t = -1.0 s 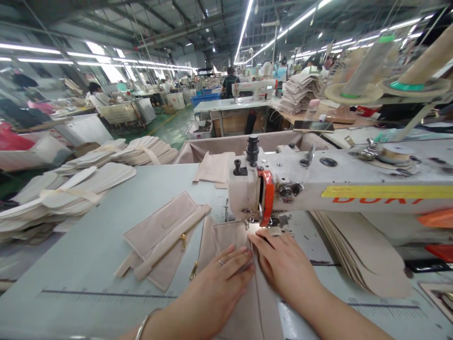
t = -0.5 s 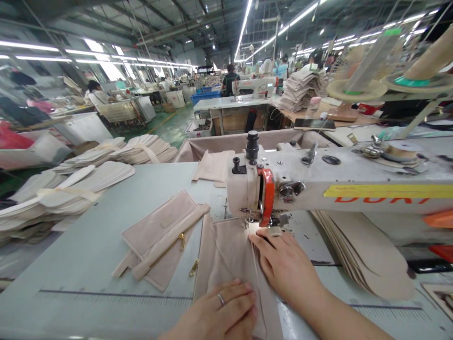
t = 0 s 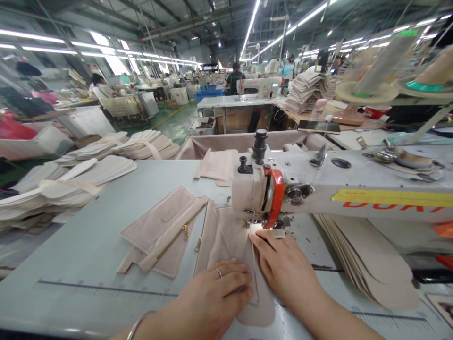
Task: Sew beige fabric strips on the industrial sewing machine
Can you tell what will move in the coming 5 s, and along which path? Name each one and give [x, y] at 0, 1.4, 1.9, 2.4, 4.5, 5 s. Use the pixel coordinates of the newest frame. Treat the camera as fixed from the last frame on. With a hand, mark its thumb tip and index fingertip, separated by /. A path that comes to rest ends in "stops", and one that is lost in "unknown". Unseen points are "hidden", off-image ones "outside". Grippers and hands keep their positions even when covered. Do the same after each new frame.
beige zipper panel with strip: [232, 247] [223, 202] [221, 203] [218, 198] hidden hidden
left hand: [243, 305]/[256, 298] [240, 225]/[248, 229] [237, 222]/[246, 227] [235, 221]/[246, 224] [242, 249]/[249, 239] [233, 241]/[242, 231]

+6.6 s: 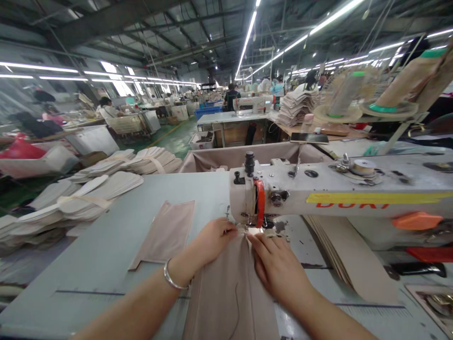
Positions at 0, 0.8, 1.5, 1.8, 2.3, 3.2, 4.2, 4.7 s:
beige zipper pocket panel: [221, 293] [222, 289] [224, 289] [225, 276] [225, 261] [225, 241] [222, 211] [221, 207]
rounded beige fabric strip: [263, 297] [264, 300] [264, 297] [264, 297] [264, 288] [258, 262] [247, 234] [246, 234]
left hand: [235, 233]/[239, 235] [243, 229]/[244, 232] [245, 247]/[250, 242] [246, 288]/[257, 274] [253, 317]/[257, 303] [238, 286]/[256, 281] [241, 234]/[249, 236] [239, 231]/[247, 234]

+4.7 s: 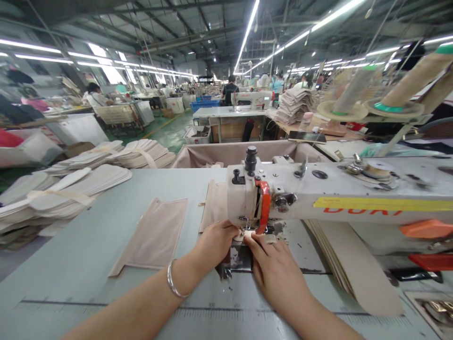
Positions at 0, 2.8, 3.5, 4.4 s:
beige zipper pocket panel: [154, 235] [157, 233] [200, 315] [216, 301]
left hand: [234, 233]/[242, 236] [192, 209]/[199, 206] [233, 243]/[238, 240] [238, 236]/[240, 240]

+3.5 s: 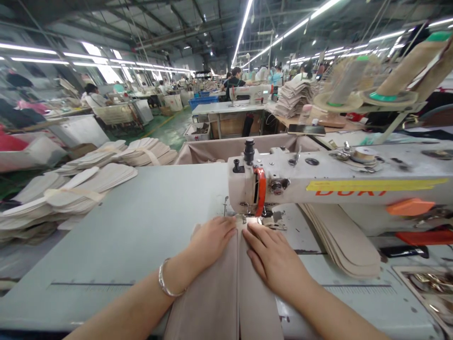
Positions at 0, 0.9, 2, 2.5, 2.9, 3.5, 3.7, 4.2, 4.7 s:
beige zipper pocket panel: [209, 288] [222, 278] [228, 280] [226, 281] [225, 259] [224, 239] [223, 228] [220, 216] [220, 202]
rounded beige fabric strip: [255, 293] [261, 292] [263, 290] [261, 291] [261, 282] [254, 264] [252, 252] [246, 238] [245, 226]
left hand: [235, 230]/[240, 228] [240, 224]/[242, 227] [243, 237]/[248, 232] [242, 239]/[248, 232] [245, 314]/[253, 302] [242, 286]/[257, 275] [243, 272]/[257, 263] [240, 248]/[251, 246] [239, 229]/[247, 231]

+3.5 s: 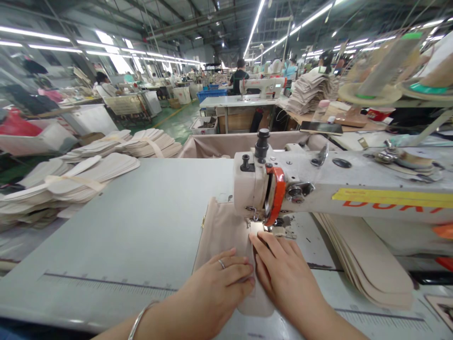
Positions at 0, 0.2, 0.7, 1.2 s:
beige zipper pocket panel: [225, 244] [224, 231] [223, 217] [223, 201]
rounded beige fabric strip: [258, 274] [255, 260] [250, 243] [250, 229]
left hand: [243, 300]/[260, 288] [244, 283]/[260, 274] [242, 254]/[255, 253] [243, 232]/[250, 235]

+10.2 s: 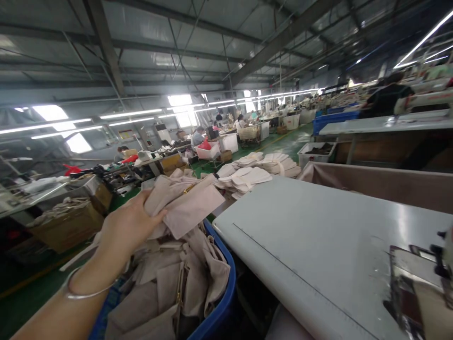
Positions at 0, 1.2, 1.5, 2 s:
bunch of beige zipper panels: [180, 201] [265, 212] [260, 212] [260, 212]
beige zipper pocket panel: hidden hidden [333, 296] [347, 314]
left hand: [167, 211]/[153, 194] [263, 188]/[264, 176] [348, 261]/[350, 251] [385, 280]/[382, 279]

